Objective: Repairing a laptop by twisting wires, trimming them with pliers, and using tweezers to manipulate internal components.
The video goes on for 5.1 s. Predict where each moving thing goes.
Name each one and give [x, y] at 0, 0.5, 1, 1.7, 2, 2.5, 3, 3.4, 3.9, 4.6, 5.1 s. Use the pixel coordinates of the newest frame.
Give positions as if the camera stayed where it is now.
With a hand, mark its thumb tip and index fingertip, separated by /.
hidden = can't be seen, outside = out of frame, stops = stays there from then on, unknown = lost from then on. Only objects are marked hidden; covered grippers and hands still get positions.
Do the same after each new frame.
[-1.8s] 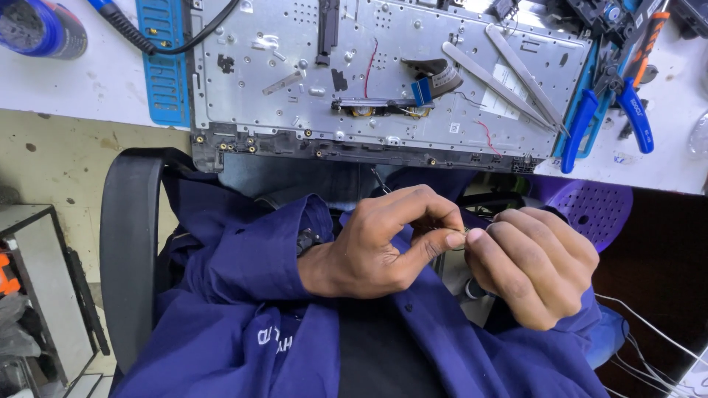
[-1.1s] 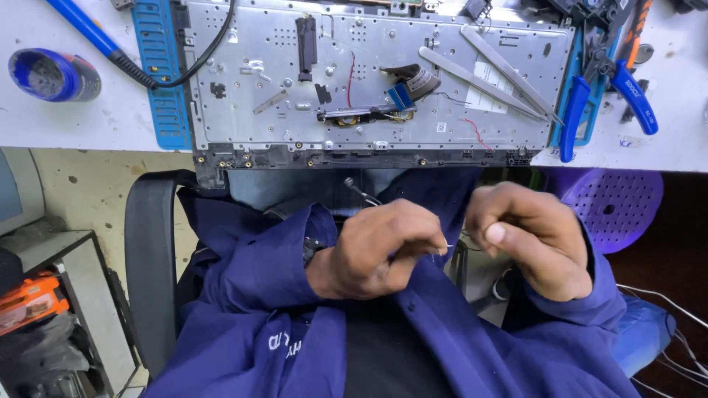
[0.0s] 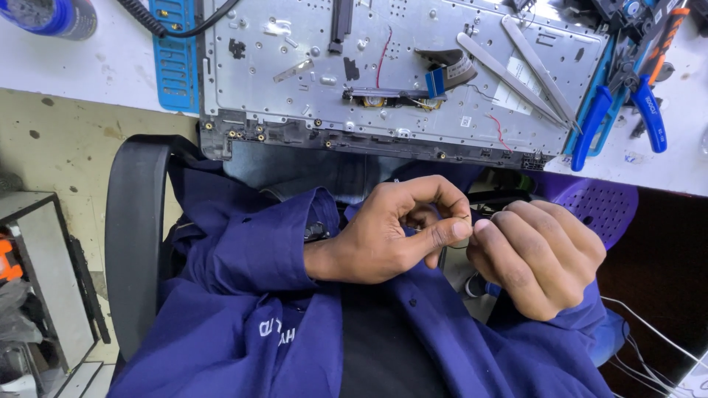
twisted black-and-white wire: [469, 227] [472, 238] [466, 232] [465, 237] [469, 243] [465, 232] [465, 239] [463, 231] [459, 227] [460, 223] [453, 224]
left hand: [470, 227]/[463, 225] [467, 251]/[482, 246] [465, 228]/[456, 228] [465, 232]/[456, 234] [455, 243]/[473, 241] [461, 225]/[454, 228] [459, 234]/[459, 235] [458, 228]/[453, 226] [457, 224]/[450, 223] [458, 221]/[453, 221] [450, 225]/[454, 226]
right hand: [476, 229]/[486, 229] [485, 253]/[492, 258] [480, 234]/[484, 229] [471, 252]/[480, 237] [475, 244]/[477, 254] [475, 234]/[484, 228] [475, 238]/[474, 235] [478, 227]/[501, 210] [472, 235]/[475, 221] [485, 225]/[489, 217] [470, 216]/[473, 214]

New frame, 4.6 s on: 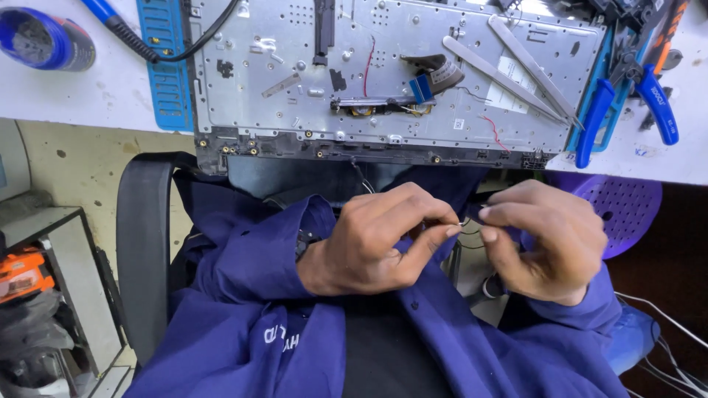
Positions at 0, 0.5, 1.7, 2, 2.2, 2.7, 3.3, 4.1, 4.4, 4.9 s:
twisted black-and-white wire: [458, 224] [452, 225] [462, 232] [421, 227] [419, 222] [439, 226] [421, 222] [454, 222] [425, 225] [420, 226]
left hand: [456, 222]/[451, 223] [449, 226]/[453, 227] [452, 250]/[459, 237] [454, 233]/[451, 233] [451, 230]/[450, 231] [453, 232]/[455, 228] [456, 230]/[452, 232] [445, 246]/[454, 227] [449, 227]/[443, 229] [449, 231]/[445, 233]
right hand: [485, 225]/[490, 217] [470, 216]/[473, 214] [472, 232]/[483, 243] [481, 218]/[484, 214] [470, 228]/[472, 221] [471, 233]/[469, 223] [477, 212]/[480, 216] [473, 224]/[466, 234] [525, 204]/[522, 207] [641, 105]/[677, 93]

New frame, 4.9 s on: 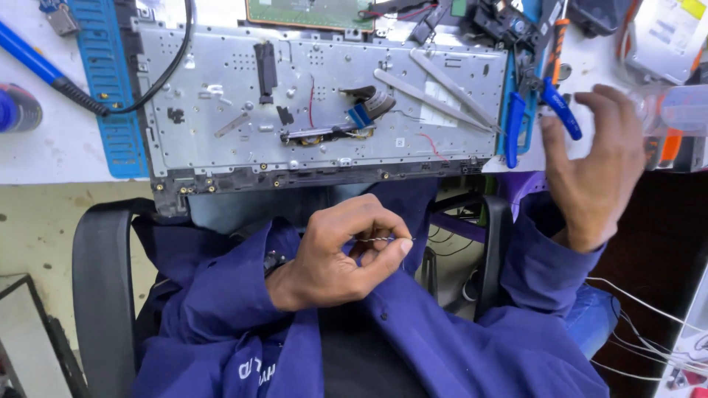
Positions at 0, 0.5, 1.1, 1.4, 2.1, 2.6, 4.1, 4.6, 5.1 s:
twisted black-and-white wire: [382, 239] [383, 233] [372, 236] [373, 240] [375, 238] [370, 233] [376, 235] [401, 228] [407, 230]
left hand: [408, 239]/[404, 241] [409, 234]/[405, 236] [406, 238]/[399, 241] [405, 243]/[400, 245] [409, 244]/[405, 247] [401, 236]/[398, 239] [405, 236]/[400, 237] [397, 222]/[394, 230] [401, 229]/[404, 233]
right hand: [550, 113]/[576, 101] [521, 116]/[561, 84] [488, 200]/[490, 202] [415, 239]/[421, 229] [417, 243]/[424, 237] [427, 235]/[431, 230] [420, 230]/[421, 224] [413, 226]/[414, 223] [428, 216]/[429, 224]

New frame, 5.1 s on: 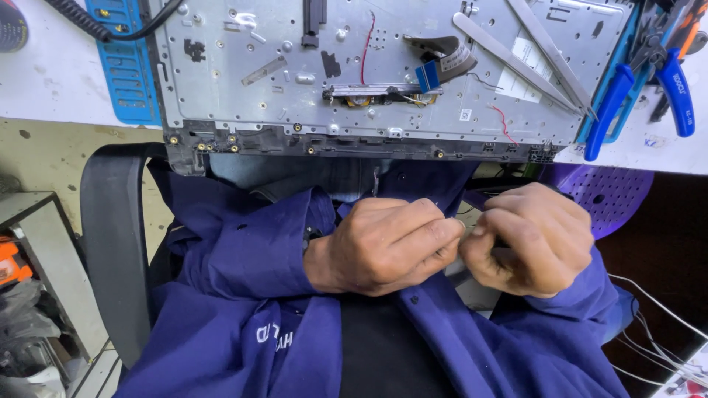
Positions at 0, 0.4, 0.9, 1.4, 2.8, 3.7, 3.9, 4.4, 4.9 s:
twisted black-and-white wire: [460, 229] [462, 226] [470, 227] [466, 228] [438, 225] [426, 223] [425, 223] [429, 225] [460, 232]
left hand: [453, 227]/[456, 232] [461, 238]/[460, 232] [457, 237]/[466, 233] [468, 239]/[464, 249] [460, 228]/[460, 231] [459, 226]/[452, 232] [457, 225]/[453, 228] [459, 228]/[451, 233] [467, 233]/[460, 235]
right hand: [486, 213]/[485, 222] [494, 231]/[493, 219] [480, 220]/[485, 220] [473, 236]/[483, 228] [476, 224]/[482, 225] [482, 230]/[486, 220] [474, 223]/[477, 221] [474, 224]/[476, 227] [509, 234]/[509, 232]

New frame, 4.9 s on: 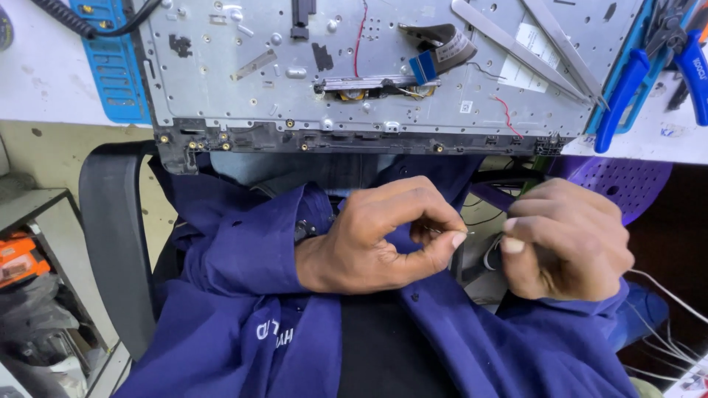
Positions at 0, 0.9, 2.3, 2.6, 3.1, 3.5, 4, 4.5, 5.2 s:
twisted black-and-white wire: [456, 233] [467, 233] [464, 234] [471, 231] [469, 233] [472, 236] [474, 260] [466, 285] [480, 243]
left hand: [463, 234]/[456, 236] [465, 226]/[463, 225] [460, 229]/[455, 238] [466, 231]/[465, 227] [466, 230]/[463, 227] [466, 233]/[467, 229] [470, 263]/[477, 259] [472, 254]/[478, 242] [465, 235]/[463, 225]
right hand: [507, 234]/[508, 231] [476, 235]/[483, 224] [518, 229]/[523, 230] [492, 230]/[494, 219] [482, 226]/[483, 220] [513, 217]/[501, 224] [461, 266]/[465, 248] [458, 245]/[451, 235] [461, 241]/[464, 224]

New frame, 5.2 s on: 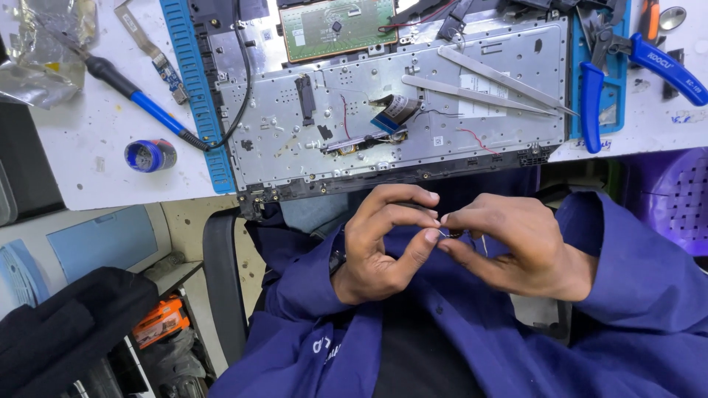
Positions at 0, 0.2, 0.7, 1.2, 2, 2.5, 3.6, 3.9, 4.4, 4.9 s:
twisted black-and-white wire: [454, 234] [443, 234] [466, 265] [518, 244] [573, 252] [532, 249] [482, 219] stops
short red wire piece: [476, 138] [476, 138] [476, 138] [476, 138] hidden hidden hidden hidden hidden [446, 188]
left hand: [434, 228]/[434, 221] [435, 232]/[436, 227] [448, 237]/[448, 237] [466, 186]/[462, 180] [480, 148]/[492, 145] [459, 203]/[460, 202] [456, 185]/[457, 184] [456, 191]/[457, 187] [459, 193]/[459, 187] [418, 185]/[421, 179]
right hand: [443, 238]/[438, 222] [449, 230]/[438, 225] [459, 238]/[451, 239] [536, 201]/[537, 194] [587, 199]/[595, 188] [516, 205]/[520, 193] [499, 209]/[510, 194] [498, 206]/[504, 195] [493, 206]/[506, 196] [494, 211]/[504, 201]

